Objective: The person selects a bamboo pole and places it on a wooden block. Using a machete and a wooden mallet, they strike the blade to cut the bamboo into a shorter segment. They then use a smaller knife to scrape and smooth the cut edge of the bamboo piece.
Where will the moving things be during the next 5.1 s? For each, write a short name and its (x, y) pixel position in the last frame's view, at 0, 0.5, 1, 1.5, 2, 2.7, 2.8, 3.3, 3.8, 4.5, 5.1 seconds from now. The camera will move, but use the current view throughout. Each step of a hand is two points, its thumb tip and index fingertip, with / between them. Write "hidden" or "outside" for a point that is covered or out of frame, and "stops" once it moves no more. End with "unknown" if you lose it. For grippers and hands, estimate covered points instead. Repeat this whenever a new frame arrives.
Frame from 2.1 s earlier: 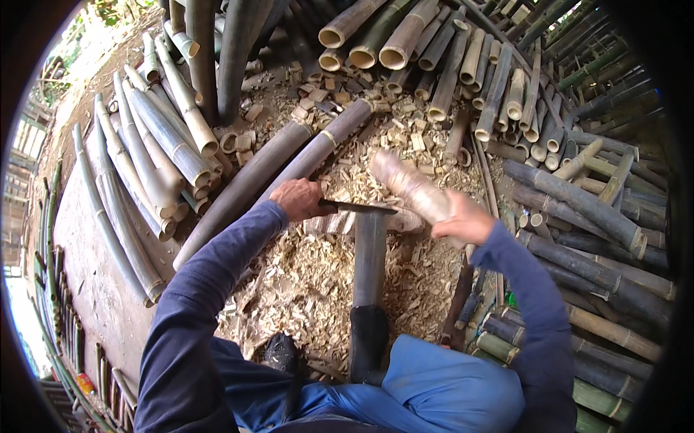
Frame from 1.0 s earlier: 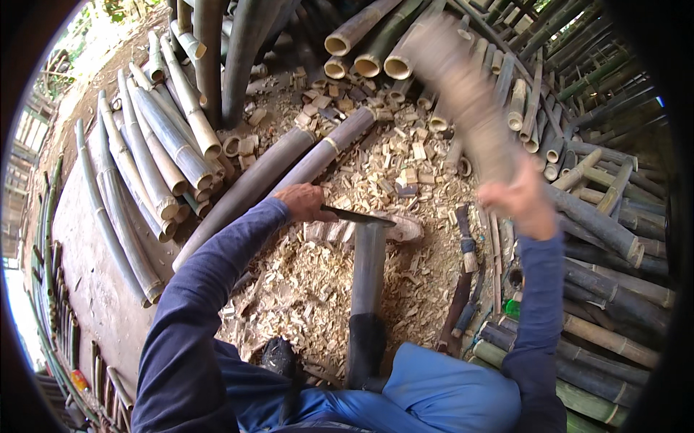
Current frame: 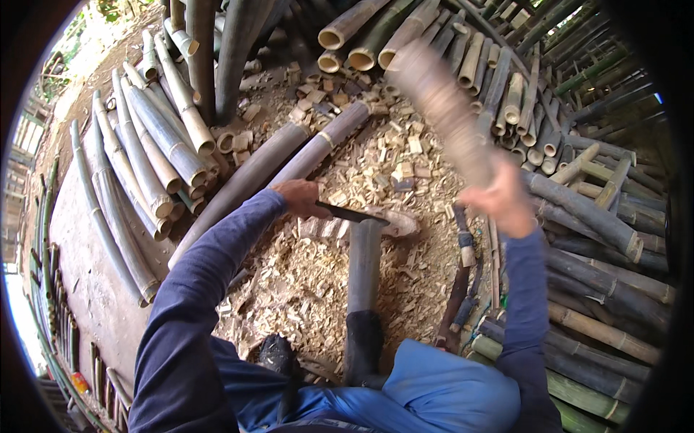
machete with dark blade: (343, 212) (343, 215) (356, 201) (351, 241) (335, 257) (331, 254) (332, 254) (335, 252) (332, 251) (333, 244) (333, 242)
wooden club mallet: (449, 117) (400, 162) (479, 217) (481, 240) (438, 250) (425, 245) (418, 245) (390, 286) (373, 325) (383, 260) (378, 258)
left hand: (331, 220)/(303, 210) (330, 226)/(304, 224) (327, 199)/(323, 188) (325, 249)/(317, 237) (316, 264)/(305, 254) (311, 255)/(303, 250) (309, 253)/(303, 249) (303, 248)/(300, 250) (299, 249)/(298, 249) (302, 244)/(303, 240) (302, 243)/(303, 239)
right hand: (460, 192)/(473, 146) (414, 222)/(420, 191) (470, 244)/(462, 232) (463, 268)/(464, 253) (427, 284)/(432, 266) (425, 283)/(432, 245) (422, 285)/(430, 243) (420, 252)/(409, 244) (401, 274)/(395, 273) (409, 253)/(400, 244) (416, 241)/(407, 230)

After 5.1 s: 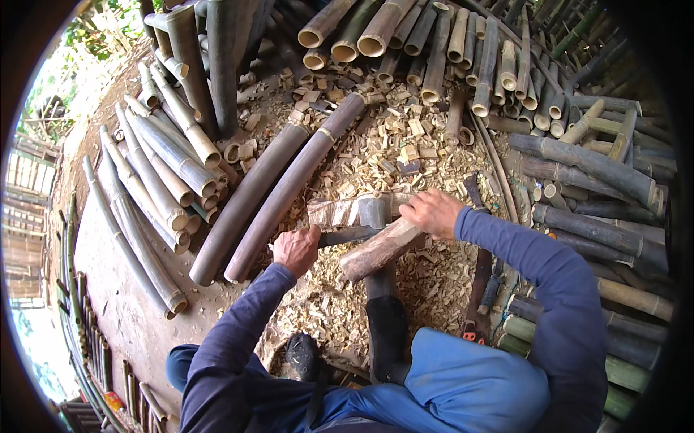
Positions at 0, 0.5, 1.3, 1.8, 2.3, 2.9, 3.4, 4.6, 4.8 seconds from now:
machete with dark blade: (342, 236) (341, 236) (340, 230) (340, 196) (344, 200) (344, 201) (345, 202) (338, 207) (351, 183)
wooden club mallet: (387, 245) (381, 317) (429, 154) (470, 174) (451, 161) (446, 97) (418, 117) (428, 195) (445, 200)
left hand: (310, 241)/(311, 237) (308, 241)/(307, 237) (326, 242)/(319, 232) (329, 206)/(308, 206) (335, 207)/(307, 205) (335, 210)/(304, 208) (334, 211)/(303, 206) (322, 225)/(308, 223) (328, 184)/(322, 176)
right hand: (424, 222)/(412, 212) (397, 260)/(390, 257) (442, 215)/(448, 178) (468, 228)/(459, 203) (451, 210)/(458, 170) (415, 166)/(437, 128) (401, 179)/(416, 141) (435, 229)/(436, 198) (449, 223)/(445, 217)

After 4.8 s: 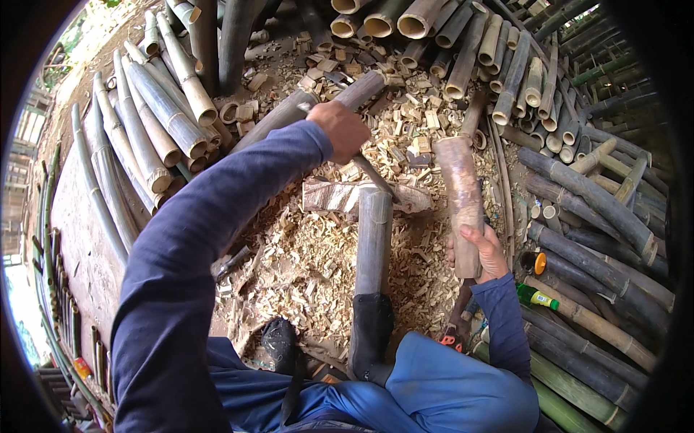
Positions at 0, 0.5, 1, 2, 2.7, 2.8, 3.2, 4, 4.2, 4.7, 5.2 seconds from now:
machete with dark blade: (363, 165) (343, 224) (338, 227) (338, 223) (336, 220) (338, 221) (338, 218) (335, 211) (322, 137) (336, 184) (331, 185)
wooden club mallet: (462, 204) (468, 205) (456, 207) (375, 281) (379, 241) (378, 301) (388, 229) (366, 285) (367, 286) (442, 187) (399, 186)
left hand: (339, 161)/(333, 151) (314, 221)/(306, 219) (315, 228)/(305, 222) (304, 218)/(298, 218) (301, 218)/(300, 216) (305, 219)/(303, 217) (306, 218)/(303, 214) (316, 223)/(314, 211) (316, 183)/(311, 178) (319, 190)/(297, 187) (317, 192)/(293, 186)
right hand: (464, 228)/(457, 219) (464, 236)/(461, 223) (448, 237)/(450, 222) (422, 237)/(408, 227) (421, 233)/(412, 218) (414, 246)/(407, 234) (418, 220)/(410, 211) (418, 273)/(401, 244) (405, 310)/(403, 267) (440, 241)/(446, 196) (413, 220)/(428, 178)

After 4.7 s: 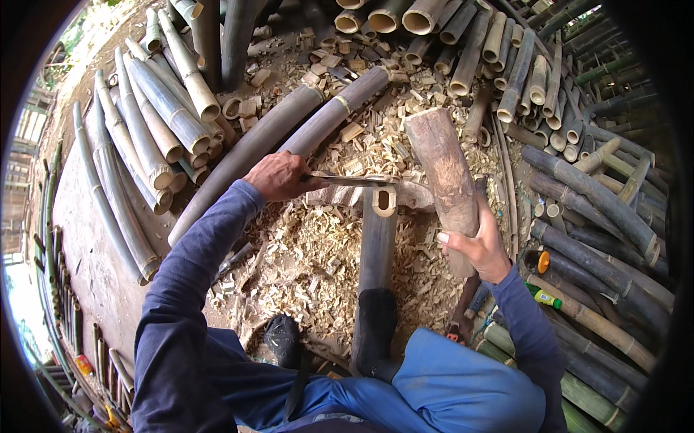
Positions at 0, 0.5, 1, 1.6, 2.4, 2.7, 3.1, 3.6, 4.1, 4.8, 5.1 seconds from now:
machete with dark blade: (340, 181) (334, 181) (336, 182) (333, 196) (350, 185) (352, 185) (352, 185) (351, 185) (345, 205) (338, 216) (334, 217)
wooden club mallet: (447, 184) (404, 183) (410, 124) (427, 140) (426, 145) (420, 157) (419, 159) (447, 182) (452, 195) (384, 245) (373, 267)
left hand: (323, 187)/(300, 183) (321, 189)/(296, 182) (320, 191)/(294, 183) (318, 199)/(300, 195) (336, 192)/(311, 187) (338, 193)/(313, 186) (341, 192)/(309, 185) (338, 194)/(310, 197) (320, 217)/(314, 202) (296, 215)/(296, 214) (296, 214)/(295, 212)
right hand: (445, 238)/(451, 194) (418, 217)/(433, 175) (421, 169)/(435, 127) (428, 191)/(430, 156) (439, 187)/(455, 156) (428, 192)/(441, 165) (420, 192)/(440, 173) (436, 204)/(440, 194) (440, 223)/(445, 204) (419, 227)/(409, 213) (416, 234)/(396, 223)

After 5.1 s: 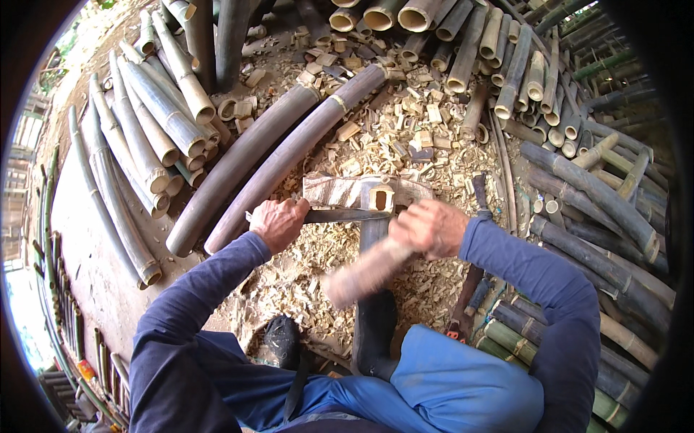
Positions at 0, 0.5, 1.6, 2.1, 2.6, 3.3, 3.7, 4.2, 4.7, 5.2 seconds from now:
machete with dark blade: (334, 215) (334, 210) (345, 217) (346, 215) (344, 213) (338, 202) (342, 180) (334, 182) (335, 184) (338, 225)
wooden club mallet: (374, 266) (376, 229) (384, 268) (393, 233) (397, 221) (408, 181) (445, 171) (398, 181) (382, 171) (397, 166)
left hand: (296, 213)/(295, 212) (298, 210)/(298, 204) (314, 215)/(306, 216) (311, 214)/(306, 212) (311, 213)/(306, 209) (321, 217)/(320, 209) (324, 195)/(305, 189) (319, 191)/(295, 187) (319, 190)/(292, 184) (323, 221)/(299, 213)
right hand: (417, 232)/(397, 221) (419, 217)/(401, 200) (435, 240)/(422, 221) (439, 222)/(419, 202) (435, 215)/(419, 200) (444, 207)/(443, 173) (448, 217)/(455, 179) (416, 227)/(424, 189) (405, 205)/(412, 174) (413, 207)/(410, 173)

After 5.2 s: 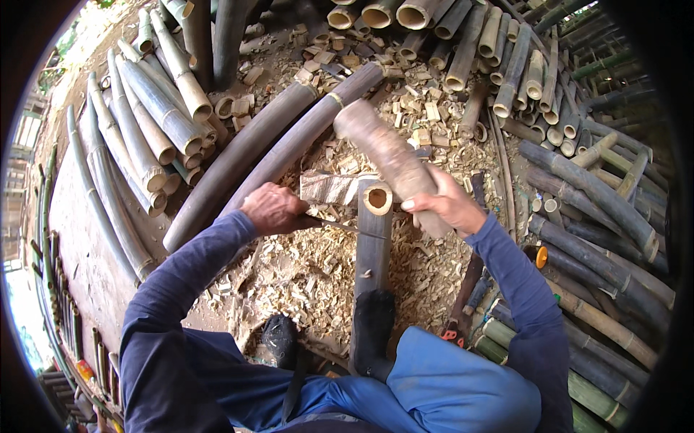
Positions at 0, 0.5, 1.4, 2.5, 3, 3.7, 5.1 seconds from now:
machete with dark blade: (334, 224) (351, 186) (337, 221) (345, 211) (346, 209) (340, 173) (437, 148)
wooden club mallet: (393, 165) (430, 207) (459, 204) (418, 270) (443, 220) (445, 217) (433, 280)
left hand: (319, 220)/(294, 213) (342, 193)/(310, 191) (318, 222)/(311, 208) (314, 207)/(308, 209) (310, 212)/(308, 206) (332, 192)/(320, 198) (306, 191)/(316, 164)
right hand: (409, 205)/(406, 172) (432, 230)/(451, 202) (452, 237)/(462, 204) (454, 248)/(448, 233) (474, 232)/(469, 204) (456, 247)/(470, 224) (424, 335)/(433, 334)

